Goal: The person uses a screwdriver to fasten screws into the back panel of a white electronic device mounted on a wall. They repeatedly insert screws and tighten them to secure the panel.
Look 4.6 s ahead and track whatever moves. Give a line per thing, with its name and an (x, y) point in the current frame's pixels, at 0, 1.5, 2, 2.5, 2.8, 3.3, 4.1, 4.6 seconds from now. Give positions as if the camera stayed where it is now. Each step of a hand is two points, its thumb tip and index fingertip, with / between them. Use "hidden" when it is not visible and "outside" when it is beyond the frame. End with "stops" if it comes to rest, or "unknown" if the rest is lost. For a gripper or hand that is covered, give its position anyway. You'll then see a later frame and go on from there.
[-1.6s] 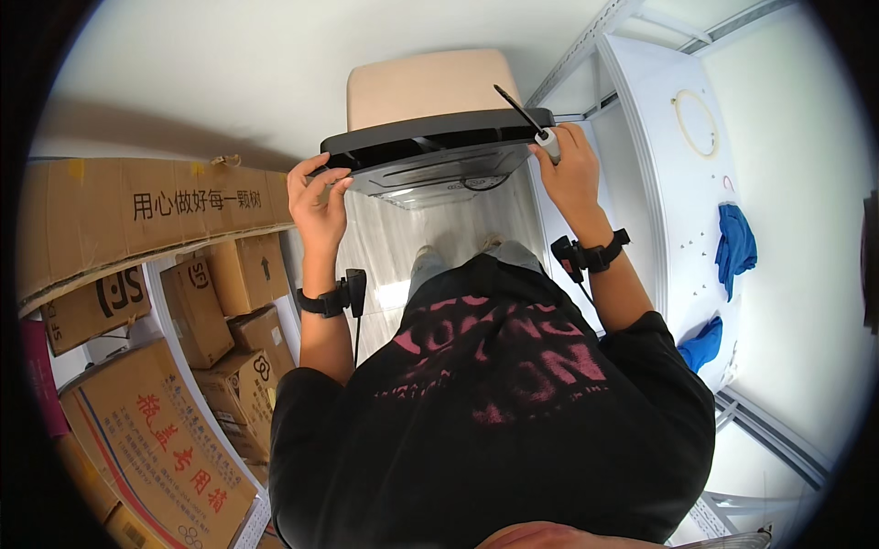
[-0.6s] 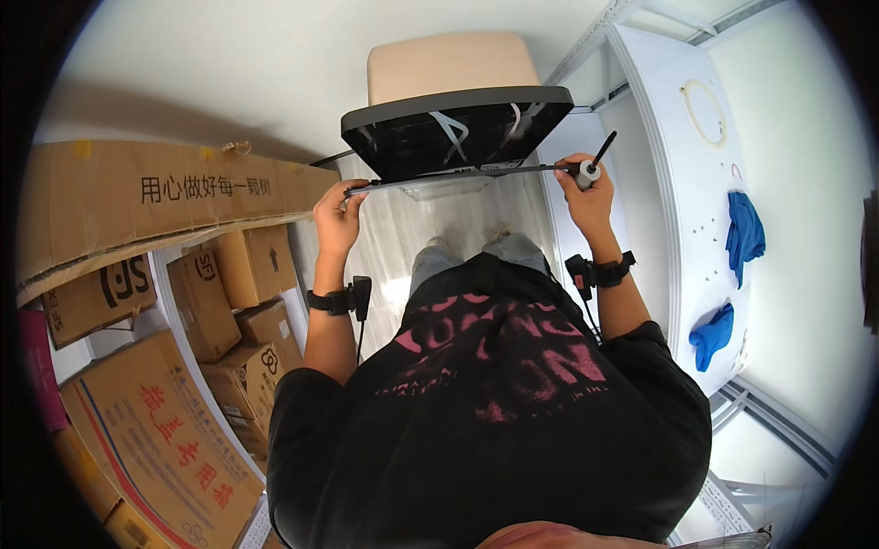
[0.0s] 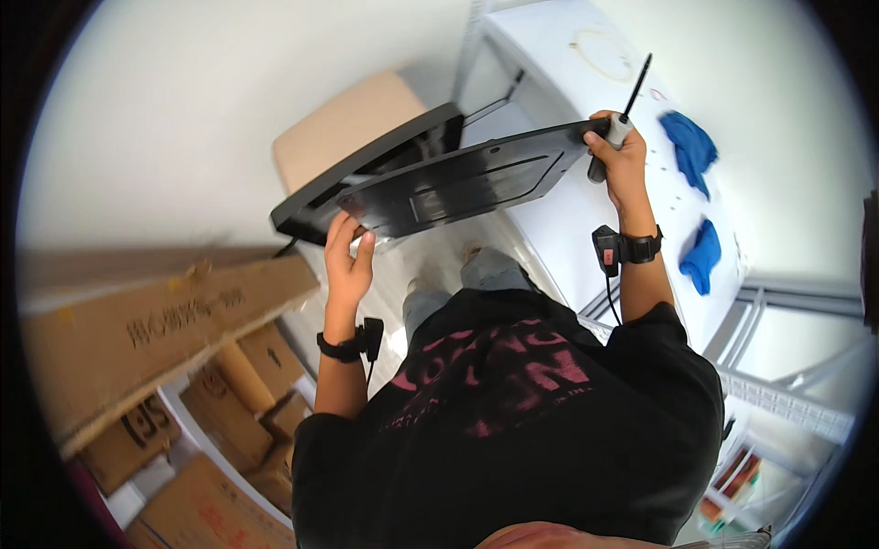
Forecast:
black plastic cover panel: (470, 178) (610, 47) (605, 50) (604, 48) (594, 51) hidden hidden hidden
gray-handled screwdriver: (622, 121) (650, 91) (646, 97) (664, 95) (662, 129) (483, 222) (460, 225) (457, 217)
left hand: (369, 233)/(367, 216) (524, 52)/(520, 51) (535, 65)/(523, 54) (538, 79)/(525, 63) (515, 141)/(515, 131) (454, 204)/(461, 203) (442, 194)/(449, 190) (441, 189)/(447, 180)
right hand: (584, 135)/(591, 120) (644, 104)/(646, 98) (639, 108)/(643, 104) (653, 100)/(653, 98) (655, 161)/(646, 125) (488, 243)/(490, 225) (470, 248)/(471, 229) (469, 243)/(470, 224)

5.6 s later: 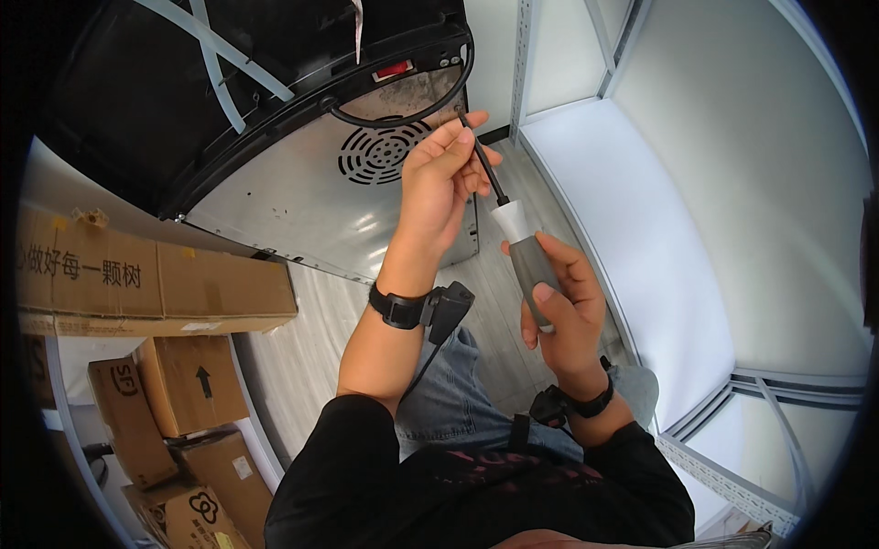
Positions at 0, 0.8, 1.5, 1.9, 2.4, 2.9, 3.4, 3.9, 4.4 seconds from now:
left hand: (463, 128)/(485, 116) (474, 123)/(488, 113) (475, 126)/(487, 114) (476, 129)/(487, 123) (474, 128)/(484, 123) (467, 125)/(481, 120) (471, 127)/(481, 122) (471, 128)/(482, 124) (441, 110)/(480, 122)
right hand: (537, 289)/(538, 238) (541, 285)/(575, 230) (537, 277)/(534, 227) (496, 281)/(517, 227) (494, 278)/(505, 226) (500, 272)/(504, 226) (500, 275)/(502, 230) (509, 272)/(506, 232) (517, 269)/(509, 230)

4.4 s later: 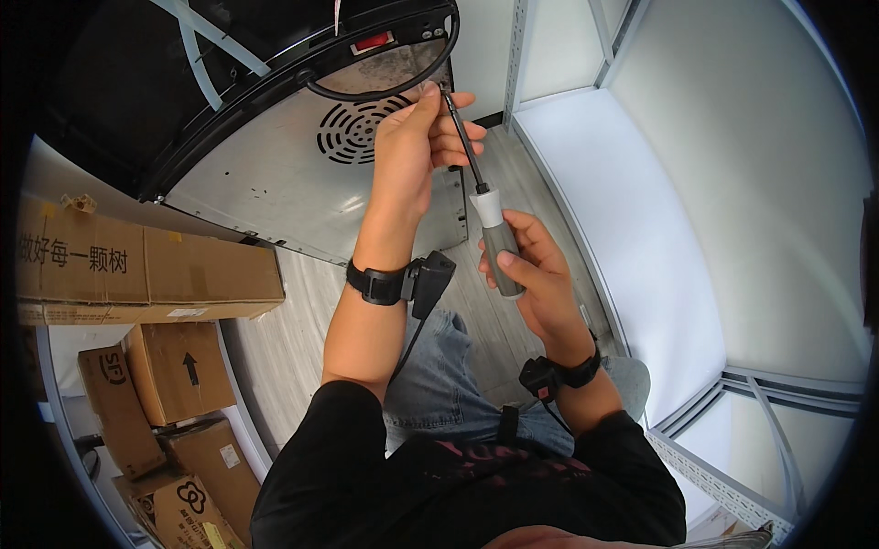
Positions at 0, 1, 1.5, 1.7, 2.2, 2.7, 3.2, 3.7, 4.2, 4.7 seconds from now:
gray-handled screwdriver: (485, 200) (553, 230) (645, 259) (649, 283) (636, 322) (642, 293) (557, 209) (495, 192) (501, 187) (506, 181)
small dark screw: (444, 85) (646, 169) (722, 240) (706, 255) (696, 268) stops
left hand: (427, 89)/(468, 102) (534, 115)/(551, 115) (660, 196)/(659, 201) (667, 236)/(666, 238) (672, 259)/(672, 259) (655, 233)/(654, 236) (547, 148)/(558, 154) (465, 114)/(481, 117) (476, 110)/(493, 110) (480, 112)/(494, 110)
right hand: (503, 254)/(496, 214) (567, 279)/(561, 243) (640, 283)/(638, 272) (645, 301)/(642, 295) (629, 332)/(627, 330) (634, 306)/(634, 302) (567, 240)/(560, 223) (516, 233)/(509, 199) (523, 231)/(513, 198) (547, 214)/(519, 194)

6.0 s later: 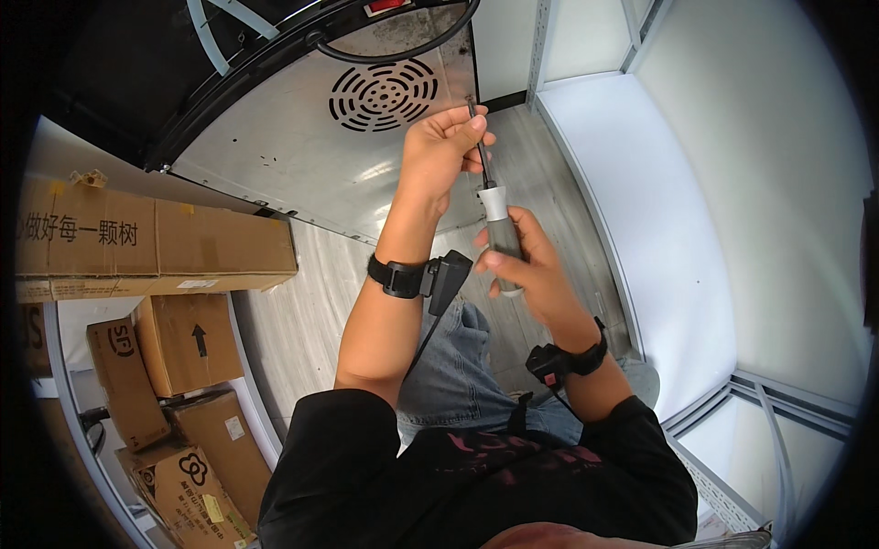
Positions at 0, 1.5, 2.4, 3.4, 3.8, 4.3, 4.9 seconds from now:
gray-handled screwdriver: (492, 198) (495, 198) (520, 220) (649, 297) (646, 325) (652, 324) (652, 309)
small dark screw: (470, 97) (470, 100) (503, 137) (686, 260) (690, 279) (693, 278) (689, 288)
left hand: (481, 115)/(487, 113) (478, 118)/(482, 114) (495, 117)/(511, 126) (680, 249)/(678, 252) (684, 276)/(681, 275) (686, 274)/(685, 271) (677, 264)/(676, 262)
right hand: (488, 259)/(489, 213) (490, 256)/(496, 216) (519, 275)/(524, 238) (638, 318)/(642, 307) (635, 337)/(636, 330) (642, 335)/(642, 329) (643, 324)/(643, 317)

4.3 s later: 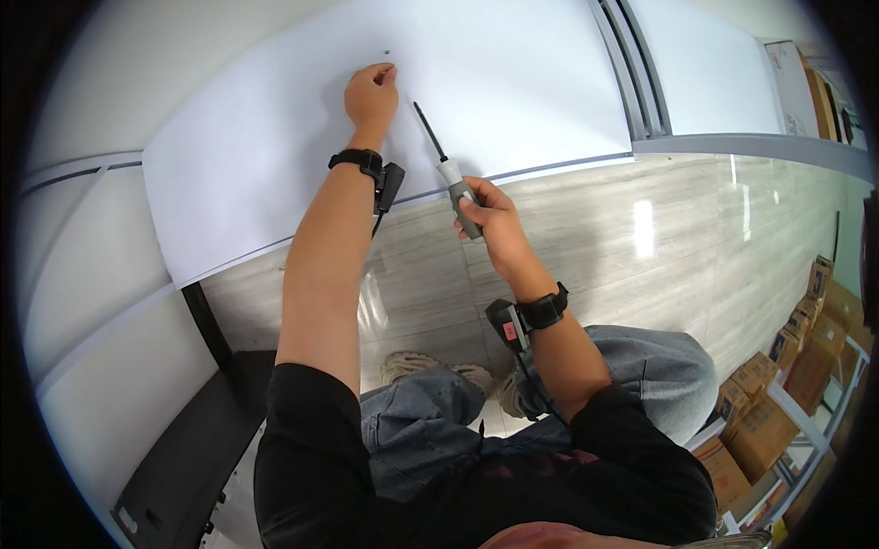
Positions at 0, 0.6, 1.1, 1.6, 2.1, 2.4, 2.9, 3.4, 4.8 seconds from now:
gray-handled screwdriver: (448, 167) (418, 177) (248, 390) (271, 455) (259, 457) stops
small dark screw: (391, 69) (402, 84) stops
left hand: (392, 71)/(390, 70) (366, 96)/(367, 93) (195, 383)/(192, 362) (224, 454)/(217, 435) (214, 456)/(209, 440) (212, 459)/(209, 442) stops
right hand: (460, 198)/(456, 183) (436, 205)/(431, 188) (276, 401)/(265, 380) (307, 475)/(280, 454) (286, 471)/(266, 454) (281, 470)/(263, 454) (274, 468)/(262, 454) (278, 470)/(267, 460) (296, 473)/(272, 444)

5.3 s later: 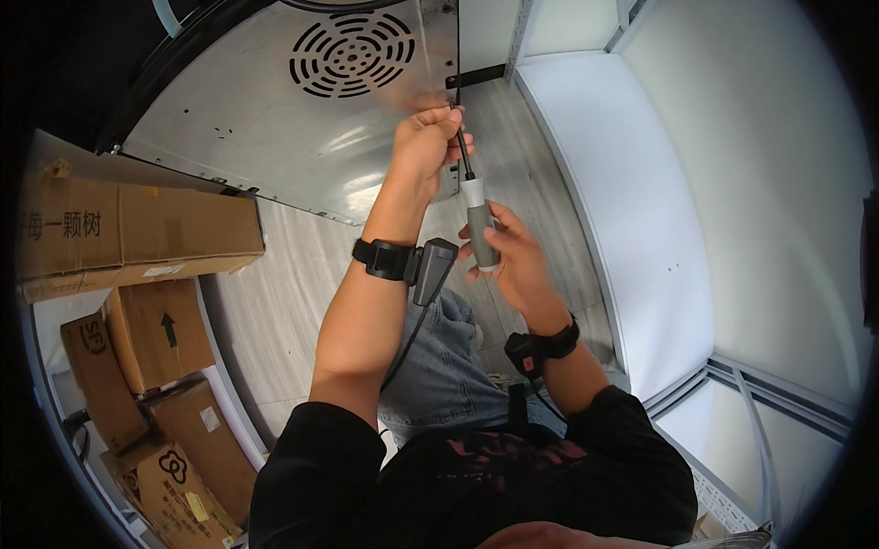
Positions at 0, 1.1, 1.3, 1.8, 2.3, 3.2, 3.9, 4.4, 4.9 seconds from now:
gray-handled screwdriver: (472, 188) (473, 189) (473, 189) (470, 189) (472, 191) (567, 223) (626, 305) (618, 312) (621, 303)
small dark screw: (452, 102) (452, 101) (452, 103) (450, 100) (452, 102) (580, 146) (657, 255) stops
left hand: (458, 110)/(463, 112) (461, 112)/(464, 114) (461, 114)/(464, 117) (450, 106)/(461, 110) (443, 106)/(460, 108) (572, 141)/(580, 144) (654, 255)/(654, 255) (656, 256)/(656, 254) (651, 246)/(652, 244)
right hand: (483, 231)/(475, 207) (487, 223)/(473, 204) (467, 235)/(471, 205) (481, 227)/(472, 206) (469, 238)/(482, 204) (573, 255)/(564, 234) (615, 322)/(613, 314) (607, 327)/(605, 321) (610, 319)/(608, 312)

